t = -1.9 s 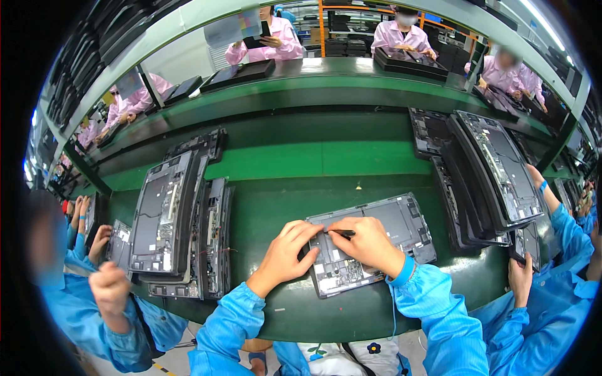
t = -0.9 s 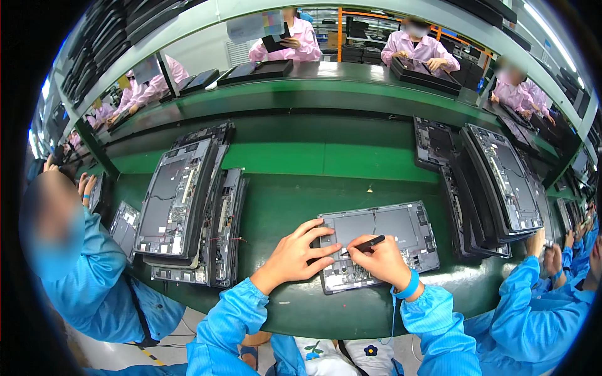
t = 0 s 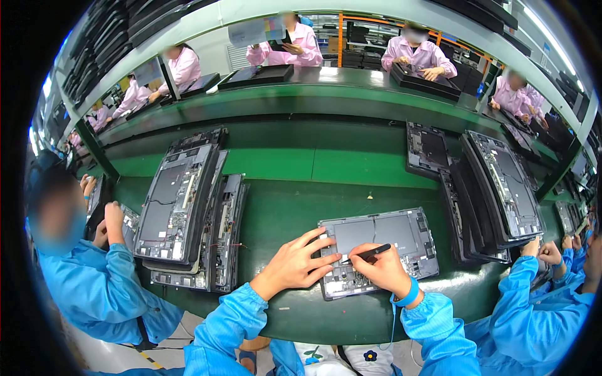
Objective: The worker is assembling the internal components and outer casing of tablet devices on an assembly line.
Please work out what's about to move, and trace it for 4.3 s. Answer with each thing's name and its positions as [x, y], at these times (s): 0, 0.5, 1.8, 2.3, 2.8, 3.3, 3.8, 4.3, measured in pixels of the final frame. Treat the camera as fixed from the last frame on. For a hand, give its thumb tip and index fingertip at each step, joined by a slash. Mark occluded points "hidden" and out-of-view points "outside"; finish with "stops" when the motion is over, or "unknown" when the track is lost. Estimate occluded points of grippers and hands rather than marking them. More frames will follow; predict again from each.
open gray tablet chassis: [378, 253] [378, 252] [372, 247] [367, 241] [334, 194] [278, 143] [259, 143] [259, 143]
open gray tablet chassis: [428, 149] [428, 149] [428, 149] [428, 149] [428, 149] [428, 149] [410, 138] [382, 249]
black tweezers: [369, 253] [363, 263] [379, 258] [374, 274] [369, 290] [363, 306] [358, 302] [415, 257]
left hand: [327, 267]/[339, 258] [326, 266]/[339, 255] [332, 275]/[338, 261] [358, 234]/[338, 232] [319, 189]/[311, 189] [289, 149]/[259, 141] [381, 149]/[354, 141] [347, 298]/[327, 271]
right hand: [352, 259]/[350, 255] [350, 265]/[349, 262] [367, 260]/[368, 258] [375, 260]/[378, 268] [369, 297]/[369, 292] [361, 299]/[357, 295] [357, 302]/[348, 293] [404, 251]/[395, 249]

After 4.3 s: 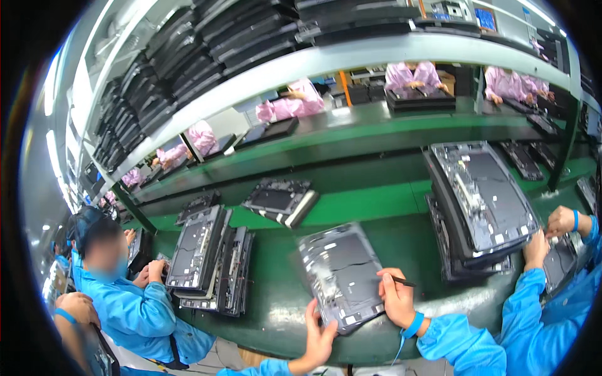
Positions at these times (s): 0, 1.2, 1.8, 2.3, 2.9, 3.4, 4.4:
open gray tablet chassis: [341, 275] [349, 316] stops
black tweezers: [399, 280] [381, 318] [347, 348] [353, 336] [354, 339] [354, 342] [338, 316]
left hand: [336, 321]/[320, 299] [317, 356]/[309, 330] [323, 332]/[323, 327] [329, 332]/[327, 325] [307, 349]/[304, 334] [305, 350]/[305, 340] [311, 327]/[310, 310]
right hand: [386, 276]/[379, 274] [360, 322]/[358, 315] [339, 340]/[335, 334] [342, 335]/[343, 333] [343, 334]/[344, 332] [346, 335]/[344, 333] [335, 303]/[329, 296]

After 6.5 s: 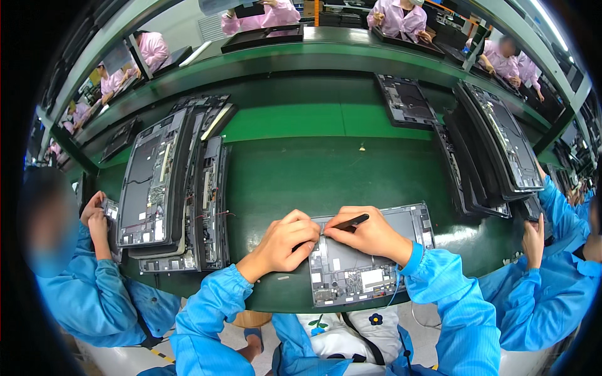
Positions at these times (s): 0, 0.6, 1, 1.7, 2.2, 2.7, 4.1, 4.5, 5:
open gray tablet chassis: [372, 255] [372, 258] [372, 258] [373, 258] [372, 257] [370, 257] [376, 256] [393, 252] [265, 99]
black tweezers: [347, 224] [350, 236] [355, 258] [359, 261] [360, 266] [359, 278] [375, 281] [397, 291] [404, 226]
left hand: [310, 247]/[313, 241] [314, 247]/[316, 240] [322, 273]/[331, 247] [320, 280]/[333, 257] [323, 281]/[333, 257] [321, 276]/[334, 257] [330, 267]/[337, 244] [353, 225]/[341, 220] [238, 101]/[238, 108]
right hand: [328, 233]/[328, 229] [334, 240]/[333, 237] [337, 260]/[337, 256] [338, 263]/[339, 261] [337, 264]/[337, 261] [340, 273]/[340, 271] [361, 271]/[363, 272] [377, 266]/[378, 265] [391, 217]/[392, 219]

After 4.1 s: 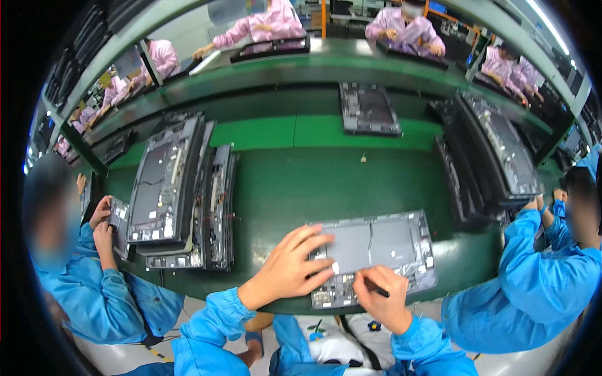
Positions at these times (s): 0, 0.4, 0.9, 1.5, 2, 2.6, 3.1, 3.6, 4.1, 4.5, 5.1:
open gray tablet chassis: [373, 259] [388, 255] [274, 109] [265, 116] stops
open gray tablet chassis: [369, 109] [369, 109] [369, 109] [364, 107] [367, 167] [376, 236] [384, 250] [380, 251] [380, 252] [382, 251] [377, 250]
black tweezers: [373, 286] [395, 296] [404, 234] [414, 227] [437, 211] [448, 213] [445, 201] [378, 300] [383, 283] [387, 277] [389, 278]
left hand: [331, 271]/[337, 250] [354, 232]/[343, 227] [247, 110]/[247, 117] [354, 122]/[327, 117] [354, 201]/[337, 177] [323, 265]/[314, 211] [342, 302]/[332, 260] [348, 280]/[345, 274] [349, 273]/[347, 261] [332, 297]/[337, 283] [324, 302]/[330, 291]
right hand: [360, 276]/[363, 277] [376, 271]/[377, 271] [392, 225]/[392, 227] [397, 221]/[397, 223] [431, 201]/[422, 209] [440, 203]/[430, 204] [428, 193]/[419, 186] [367, 291]/[364, 279] [368, 277]/[370, 273] stops

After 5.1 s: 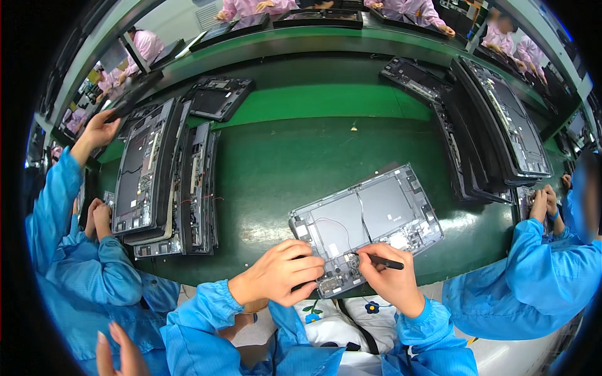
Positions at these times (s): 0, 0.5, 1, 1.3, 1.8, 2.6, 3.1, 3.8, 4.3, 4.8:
black tweezers: [382, 260] [352, 231] [350, 230] [355, 227] [343, 205] [342, 208] [350, 248] [362, 254] [357, 259] [359, 263]
left hand: [313, 285]/[319, 274] [307, 245]/[302, 240] [302, 248]/[303, 241] [303, 242]/[303, 237] [305, 240]/[303, 237] [305, 238]/[303, 235] [307, 248]/[312, 232] [313, 261]/[328, 248] stops
right hand: [362, 256]/[363, 252] [336, 223]/[331, 215] [339, 223]/[333, 219] [339, 222]/[333, 212] [324, 217]/[320, 212] [326, 221]/[324, 217] [336, 249]/[333, 243] [343, 256]/[341, 252] stops

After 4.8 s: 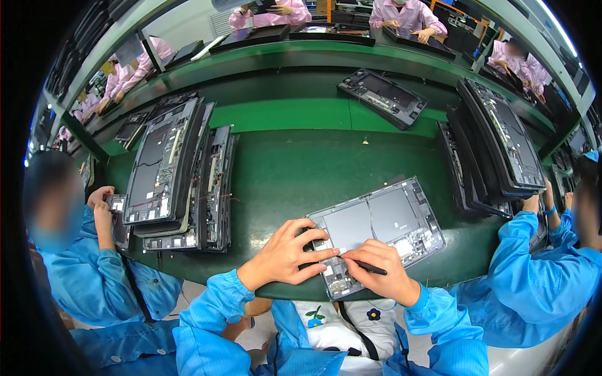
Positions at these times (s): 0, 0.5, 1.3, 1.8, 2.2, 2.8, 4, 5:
open gray tablet chassis: [375, 239] [376, 238] [374, 238] [374, 238] [372, 237] [376, 235] [263, 103] [247, 107]
open gray tablet chassis: [382, 98] [382, 98] [382, 98] [382, 98] [382, 98] [382, 98] [382, 98] [387, 64]
black tweezers: [367, 266] [366, 271] [392, 262] [390, 263] [387, 262] [388, 264] [384, 219] [380, 216]
left hand: [322, 268]/[337, 254] [322, 267]/[338, 253] [329, 285]/[342, 261] [327, 286]/[341, 261] [325, 281]/[339, 260] [329, 262]/[337, 253] [306, 109]/[292, 103] [330, 81]/[329, 86]
right hand: [349, 262]/[347, 256] [350, 265]/[349, 259] [369, 260]/[368, 256] [370, 261]/[371, 256] [372, 257]/[371, 255] [372, 257]/[372, 255] [375, 213]/[375, 212] [370, 213]/[370, 211]

